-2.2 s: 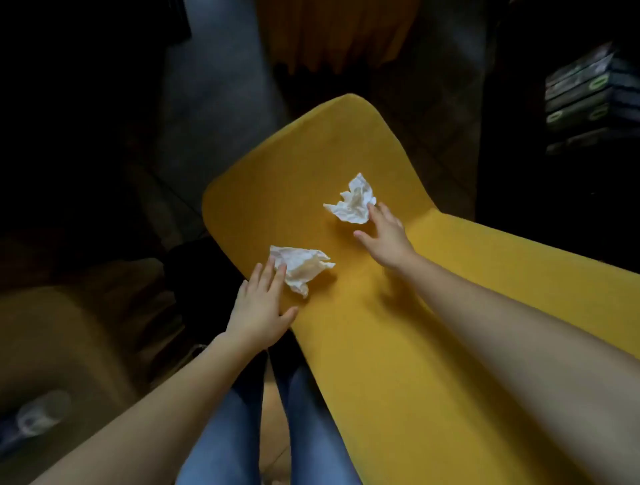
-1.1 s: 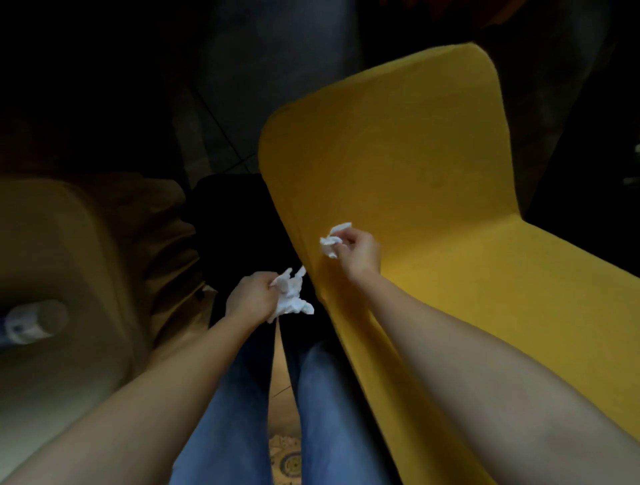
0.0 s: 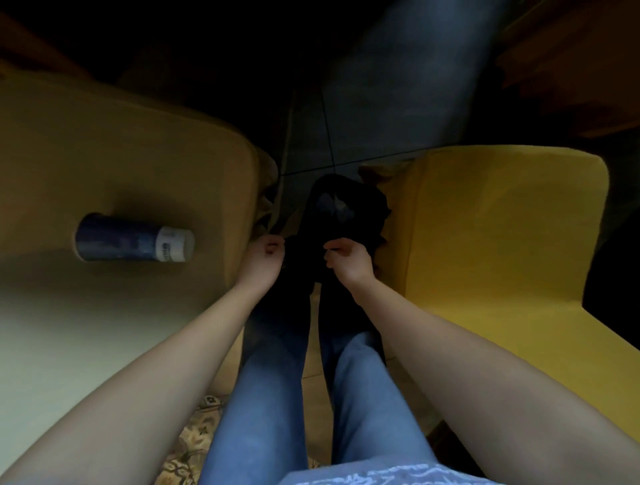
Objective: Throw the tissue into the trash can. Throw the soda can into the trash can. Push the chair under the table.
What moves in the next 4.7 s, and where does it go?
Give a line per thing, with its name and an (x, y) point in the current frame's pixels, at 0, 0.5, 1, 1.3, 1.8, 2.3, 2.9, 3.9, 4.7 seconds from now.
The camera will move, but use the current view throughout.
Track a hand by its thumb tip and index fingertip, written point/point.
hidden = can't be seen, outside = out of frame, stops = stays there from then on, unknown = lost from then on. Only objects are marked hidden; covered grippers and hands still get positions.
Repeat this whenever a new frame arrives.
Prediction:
blue and white paper cup: (132, 241) (167, 241) (199, 244) (257, 249) (328, 252) (338, 245) hidden hidden hidden
yellow covered chair: (500, 300) (500, 300) (500, 300) (500, 300) (500, 300) (500, 300) (500, 300) (500, 300) (506, 286)
left hand: (279, 246)/(285, 241) (109, 240)/(93, 222) (127, 271)/(140, 275) (197, 268)/(205, 272) (301, 284)/(301, 280) (330, 286)/(321, 283) (363, 268)/(341, 236) outside/(494, 480) outside
right hand: (329, 253)/(323, 247) (226, 269)/(228, 262) (218, 257)/(220, 249) (285, 240)/(284, 242) (364, 223)/(361, 221) (373, 240)/(377, 224) (389, 256)/(393, 235) outside/(581, 480) outside

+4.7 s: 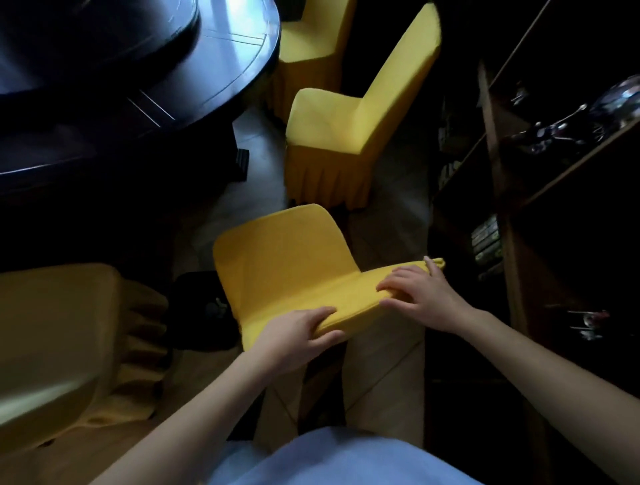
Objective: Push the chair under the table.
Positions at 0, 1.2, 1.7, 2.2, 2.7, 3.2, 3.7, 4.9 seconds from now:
yellow covered chair: (300, 280) (273, 242) (259, 214) (258, 204) (252, 198) (247, 192) (243, 187) (261, 154)
left hand: (343, 332)/(336, 303) (288, 242)/(268, 245) (255, 182)/(238, 193) (262, 162)/(243, 177) (261, 136)/(242, 168) (250, 123)/(232, 152) (246, 117)/(230, 148) (410, 34)/(398, 16)
right hand: (381, 300)/(376, 287) (347, 218)/(344, 205) (312, 170)/(311, 156) (314, 149)/(310, 139) (303, 127)/(298, 125) (289, 113)/(285, 110) (285, 111)/(281, 108) (412, 44)/(414, 28)

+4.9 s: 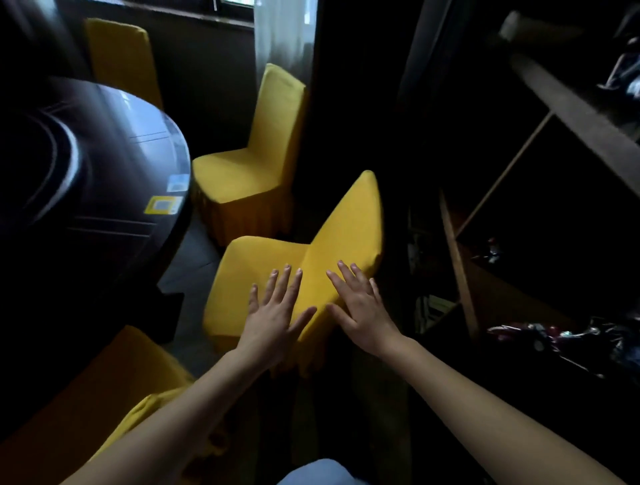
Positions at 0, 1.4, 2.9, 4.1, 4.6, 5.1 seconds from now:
yellow covered chair: (300, 270) (300, 270) (295, 275) (216, 266) stops
left hand: (315, 305)/(299, 265) (359, 198)/(341, 190) (376, 216)/(356, 228) (248, 189)/(236, 215) (251, 193)/(238, 216) (253, 193)/(235, 212)
right hand: (327, 301)/(330, 267) (366, 208)/(359, 185) (364, 195)/(346, 189) (253, 174)/(246, 168) (255, 172)/(244, 167) (257, 174)/(246, 162)

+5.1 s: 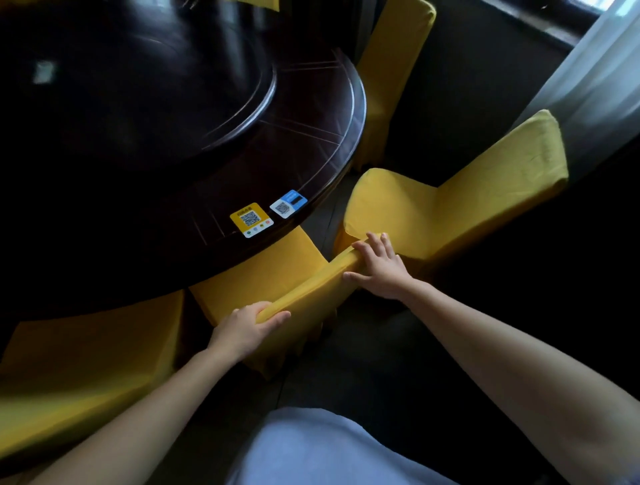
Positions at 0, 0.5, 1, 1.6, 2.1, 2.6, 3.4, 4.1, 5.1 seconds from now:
yellow covered chair: (280, 295) (349, 236) stops
yellow covered chair: (435, 210) (435, 210) (435, 210) (435, 210) (435, 210) (435, 210) (440, 196) (441, 196) (420, 162)
left hand: (288, 311)/(271, 300) (369, 290)/(356, 250) (456, 264)/(446, 222) (587, 243)/(577, 206) (625, 203)/(612, 174) (615, 155)/(601, 134) (552, 163)/(533, 162) (552, 171)/(524, 169) (500, 130)/(476, 141)
right hand: (342, 274)/(352, 243) (380, 286)/(393, 249) (457, 273)/(472, 244) (579, 254)/(598, 230) (618, 215)/(634, 196) (633, 166)/(639, 147) (565, 140)/(545, 129) (541, 140)/(524, 135) (495, 104)/(474, 106)

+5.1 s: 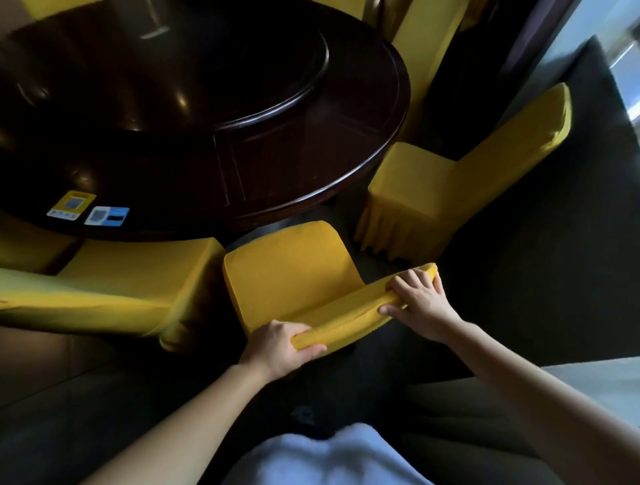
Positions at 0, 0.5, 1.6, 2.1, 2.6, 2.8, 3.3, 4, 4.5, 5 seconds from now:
yellow covered chair: (315, 295) (325, 305) (310, 273) (310, 272) (308, 276) (307, 273) (330, 219) stops
left hand: (325, 346)/(311, 329) (326, 352)/(310, 336) (328, 277)/(309, 287) (334, 268)/(311, 272) (332, 267)/(308, 270) (335, 257)/(315, 263) (444, 182)/(435, 159) (522, 151)/(511, 133) (555, 120)/(543, 109) (568, 120)/(541, 131)
right hand: (379, 307)/(386, 287) (384, 326)/(399, 311) (372, 265)/(372, 241) (372, 256)/(376, 232) (374, 256)/(380, 232) (381, 249)/(379, 226) (467, 183)/(472, 155) (543, 149)/(554, 125) (561, 123)/(567, 98) (555, 113)/(547, 106)

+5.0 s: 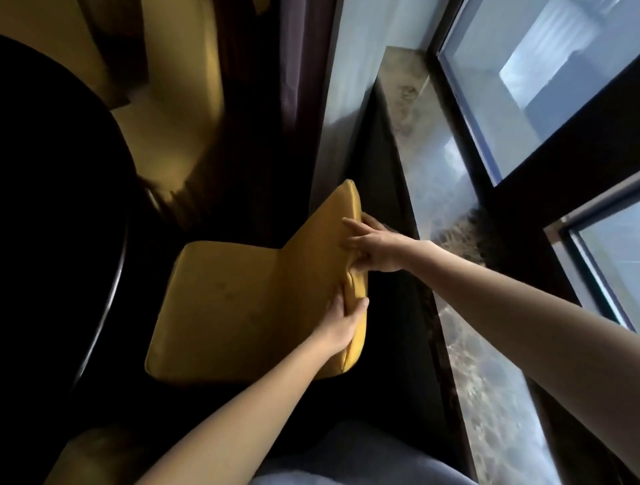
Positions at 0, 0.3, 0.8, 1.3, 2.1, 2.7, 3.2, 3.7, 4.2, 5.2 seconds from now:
yellow covered chair: (275, 305) (277, 303) (276, 299) (252, 322) (178, 333) (174, 329) (179, 326) (186, 312) (190, 263) (190, 263)
left hand: (365, 294)/(341, 287) (362, 293)/(336, 288) (364, 304)/(333, 289) (307, 376)/(276, 345) (212, 363)/(194, 367) (200, 359)/(196, 370) (178, 303)/(164, 304) (176, 187)/(143, 158) (186, 170)/(153, 152) (219, 72)/(192, 65)
right hand: (348, 269)/(337, 240) (337, 271)/(332, 240) (355, 250)/(328, 199) (315, 306)/(289, 245) (190, 291)/(172, 252) (200, 291)/(177, 261) (201, 291)/(180, 261) (189, 238)/(174, 217) (200, 179)/(186, 151) (221, 91)/(211, 75)

